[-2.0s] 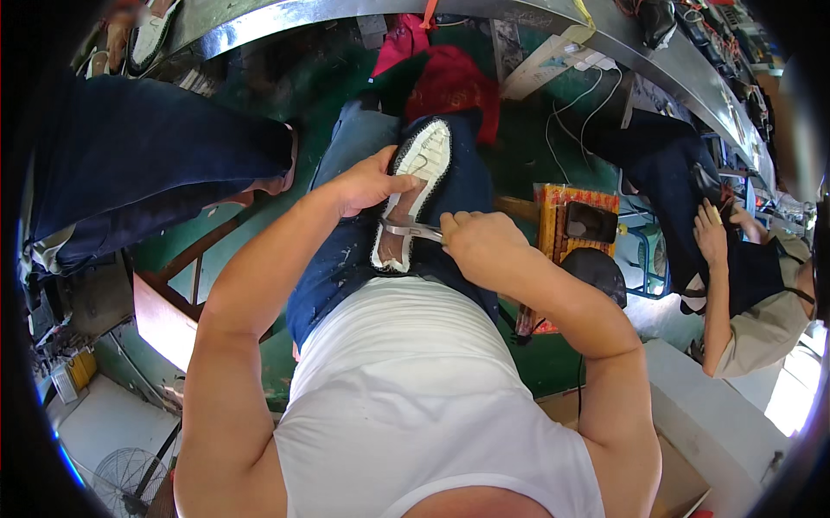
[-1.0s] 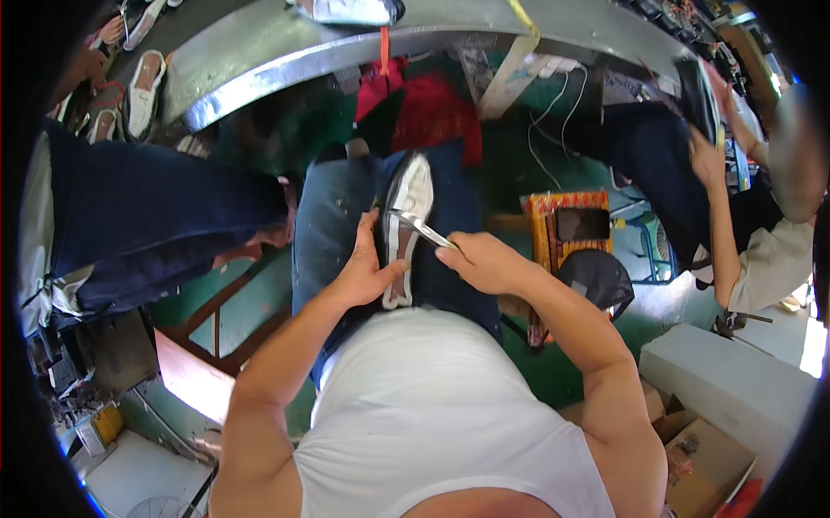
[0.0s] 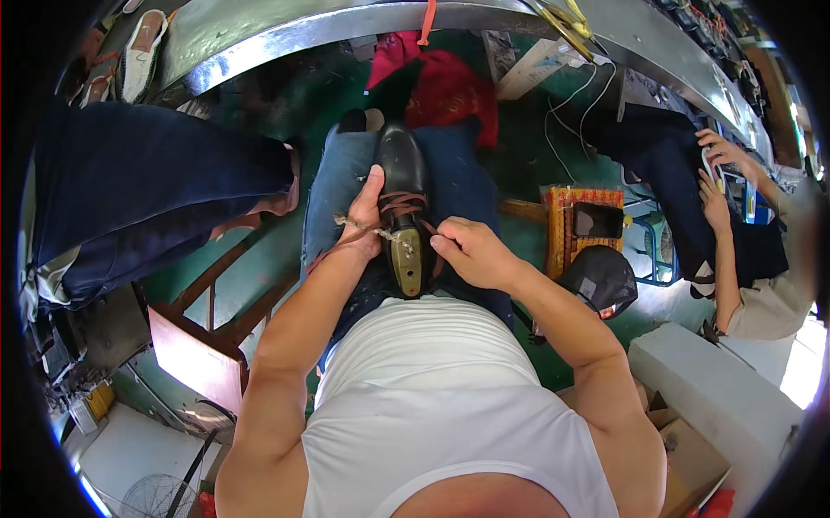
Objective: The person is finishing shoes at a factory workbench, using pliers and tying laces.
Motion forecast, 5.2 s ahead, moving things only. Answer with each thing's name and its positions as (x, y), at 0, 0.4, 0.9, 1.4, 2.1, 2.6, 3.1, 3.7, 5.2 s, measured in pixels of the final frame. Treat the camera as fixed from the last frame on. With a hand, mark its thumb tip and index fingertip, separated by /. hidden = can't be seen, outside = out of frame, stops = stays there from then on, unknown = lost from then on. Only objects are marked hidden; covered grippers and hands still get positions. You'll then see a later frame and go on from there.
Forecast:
black shoe with brown laces: (405, 210) (404, 201) (401, 200) (410, 201) (414, 204) (413, 201) (413, 197) (412, 205) (424, 202)
left hand: (373, 165)/(406, 177) (369, 240)/(363, 203) (309, 178)/(315, 170) (365, 251)/(367, 258) (422, 211)/(423, 199) (415, 217)/(419, 214) (404, 208)/(405, 193) (387, 210)/(394, 220) (158, 58)/(120, 82)
right hand: (436, 244)/(444, 245) (437, 220)/(440, 210) (469, 175)/(471, 159) (414, 280)/(408, 269) (437, 193)/(435, 180) (443, 211)/(434, 205) (434, 175)/(424, 175) (433, 169)/(427, 167) (416, 248)/(445, 182)

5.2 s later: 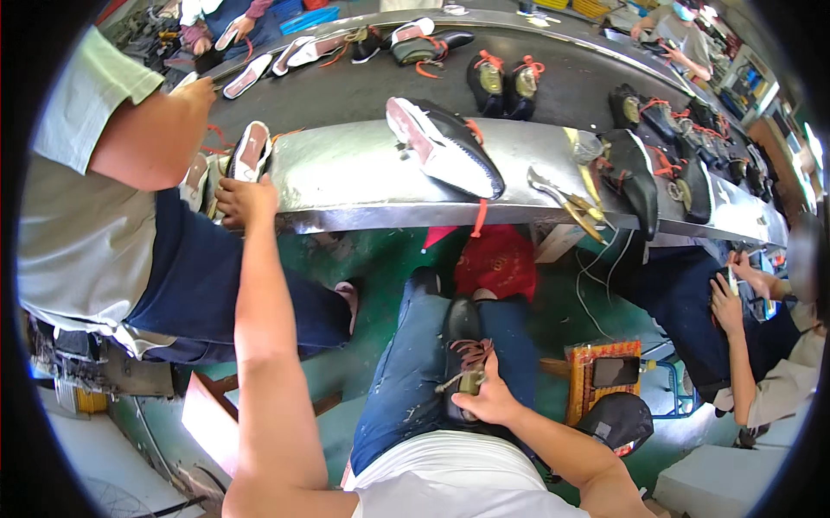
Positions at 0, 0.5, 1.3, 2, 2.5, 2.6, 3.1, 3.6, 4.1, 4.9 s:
black shoe with brown laces: (466, 360) (589, 179) (553, 96) stops
metal lasting pliers: (565, 201) (565, 201) (565, 201) (554, 197) (542, 200) (542, 200) (542, 200) (550, 222) (559, 252) (456, 324)
black shoe with orange laces: (248, 158) (246, 163) (483, 349) (475, 360) (466, 351) stops
black shoe with tied red laces: (523, 88) (523, 88) (523, 88) (523, 88) (526, 84) (528, 85) (547, 82) (405, 261) (407, 342) (421, 348)
left hand: (258, 176)/(222, 179) (237, 175)/(248, 171) (465, 384)/(457, 332) (498, 342)/(490, 327) (461, 328)/(444, 313) (464, 328)/(445, 311) (454, 301)/(443, 261) (432, 262)/(416, 182) (414, 332)/(392, 265) (427, 340)/(406, 265)
right hand: (455, 397)/(484, 345) (614, 187)/(605, 173) (538, 144)/(547, 131) (554, 213)/(568, 194) (511, 101)/(533, 103) (507, 95)/(532, 99) (582, 91)/(571, 100) (509, 173)/(492, 176) (535, 276)/(535, 265) (460, 368)/(463, 359)

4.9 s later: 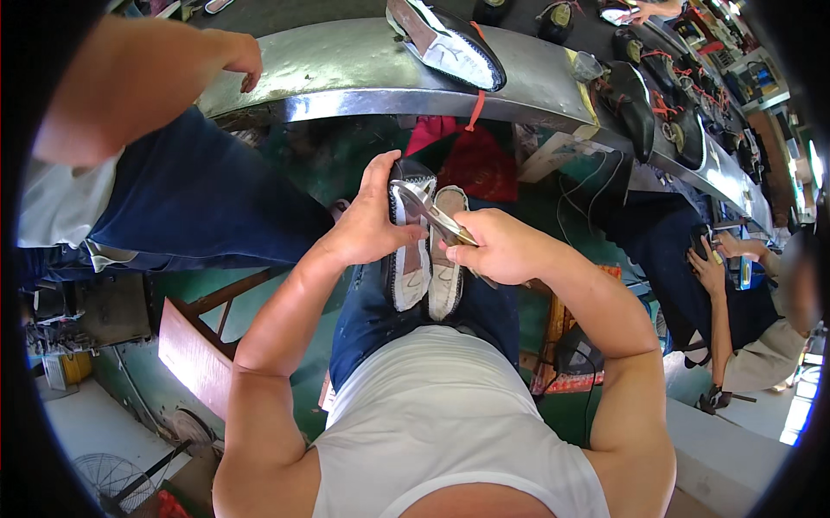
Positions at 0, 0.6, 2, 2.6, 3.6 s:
metal lasting pliers: (441, 223) (442, 242) (370, 237) (539, 224) (523, 264)
black shoe with tied red laces: (410, 236) (408, 239) (382, 291) outside outside
left hand: (415, 230)/(397, 150) (407, 252)/(407, 166) (381, 326)/(382, 263) outside (459, 214)/(448, 192)
right hand: (450, 258)/(453, 250) (453, 272)/(455, 261) (380, 293)/(402, 248) (530, 227)/(534, 232) (512, 274)/(513, 260)

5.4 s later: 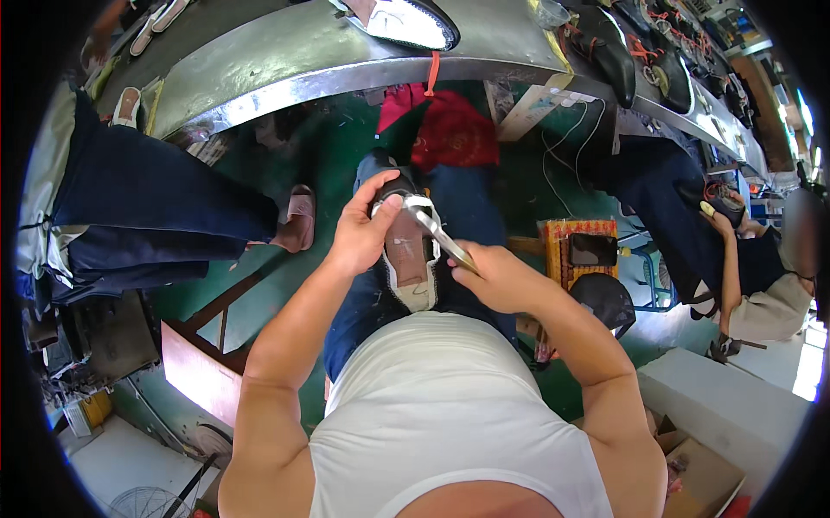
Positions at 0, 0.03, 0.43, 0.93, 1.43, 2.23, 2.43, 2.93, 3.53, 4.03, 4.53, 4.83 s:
metal lasting pliers: (444, 238) (450, 253) (499, 285) (494, 347) (490, 157) (487, 218) (494, 224) (459, 258) (464, 251) (493, 225) (474, 224) (437, 84)
black shoe with orange laces: (407, 246) (403, 245) (436, 285) (436, 296) (442, 236) (440, 244) (443, 244) stops
left hand: (396, 196)/(393, 172) (394, 197)/(390, 172) (437, 329)/(441, 298) (439, 346)/(445, 328) (438, 256)/(417, 202) (419, 252)/(438, 228) (424, 268)/(437, 236) (431, 276)/(420, 232) (415, 228)/(419, 218) (436, 249)/(439, 212) (425, 256)/(414, 238) (428, 257)/(416, 236)
right hand: (459, 278)/(463, 267) (465, 284)/(467, 272) (445, 310)/(466, 267) (450, 347)/(469, 303) (452, 222)/(474, 172) (469, 245)/(482, 230) (473, 248)/(485, 237) (491, 267)/(481, 243) (479, 277)/(482, 259) (490, 258)/(501, 263) (477, 244)/(489, 245) (431, 117)/(452, 110)

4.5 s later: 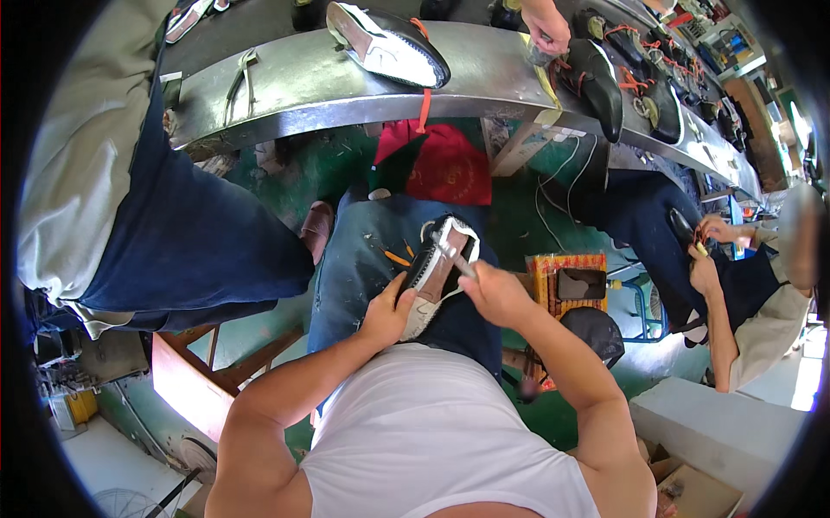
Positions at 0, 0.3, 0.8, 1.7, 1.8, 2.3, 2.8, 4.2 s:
metal lasting pliers: (459, 260) (426, 123) (433, 22) (363, 21) (363, 18) (439, 71) (487, 283) (499, 291)
black shoe with orange laces: (434, 276) (433, 276) (421, 266) (401, 254) (401, 254) (401, 254) (430, 266) (433, 279)
black shoe with white lining and loose red laces: (388, 45) (388, 45) (388, 42) (316, 33) (318, 31) (306, 42) stops
left hand: (411, 290)/(402, 272) (414, 291)/(404, 270) (414, 275)/(402, 255) (307, 24)/(320, 19) (306, 25)/(320, 20) (352, 159)/(326, 141) (434, 324)/(416, 260) (421, 273)/(427, 243)
right hand: (462, 279)/(474, 281) (419, 155)/(440, 148) (402, 39)/(412, 49) (338, 5)/(328, 31) (337, 7)/(330, 32) (417, 76)/(424, 88) (474, 291)/(474, 292) (495, 307)/(489, 306)

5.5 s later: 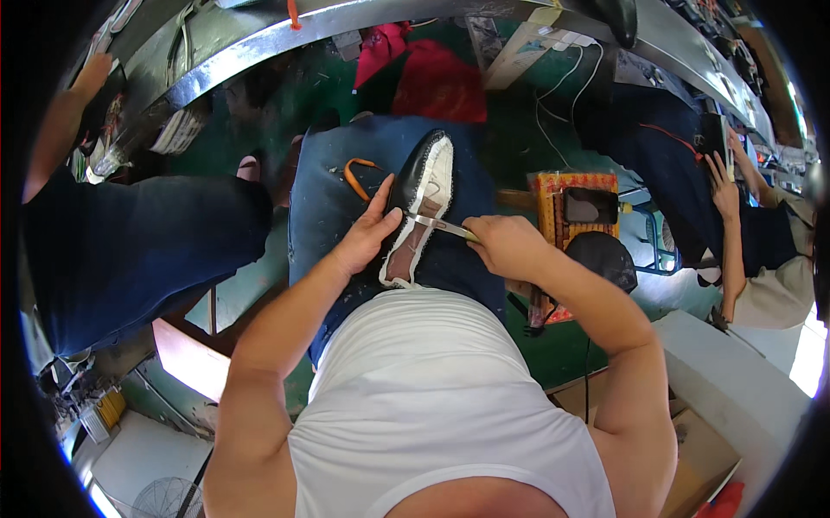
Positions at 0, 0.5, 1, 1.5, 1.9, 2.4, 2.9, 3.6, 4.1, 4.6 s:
metal lasting pliers: (447, 227) (458, 217) (444, 205) (467, 171) (432, 183) (439, 219) (471, 225) (450, 234) (427, 243) (427, 243)
black shoe with orange laces: (418, 210) (418, 205) (416, 201) (420, 203) (419, 206) (417, 201) (382, 207) (396, 213) (387, 193) (381, 190)
left hand: (401, 209)/(394, 176) (409, 223)/(383, 174) (401, 216)/(395, 173) (415, 214)/(427, 181) (416, 219)/(380, 175) (409, 238)/(385, 183) (375, 225)/(395, 181) (369, 184)/(410, 189) (371, 204)/(376, 195) (378, 183)/(390, 184)
right hand: (472, 246)/(473, 232) (486, 247)/(468, 220) (469, 219)/(462, 198) (477, 209)/(480, 220) (448, 206)/(461, 207) (456, 236)/(474, 235) (480, 251)/(496, 252) (439, 237)/(459, 251) (444, 256)/(472, 253) (346, 155)/(374, 149)

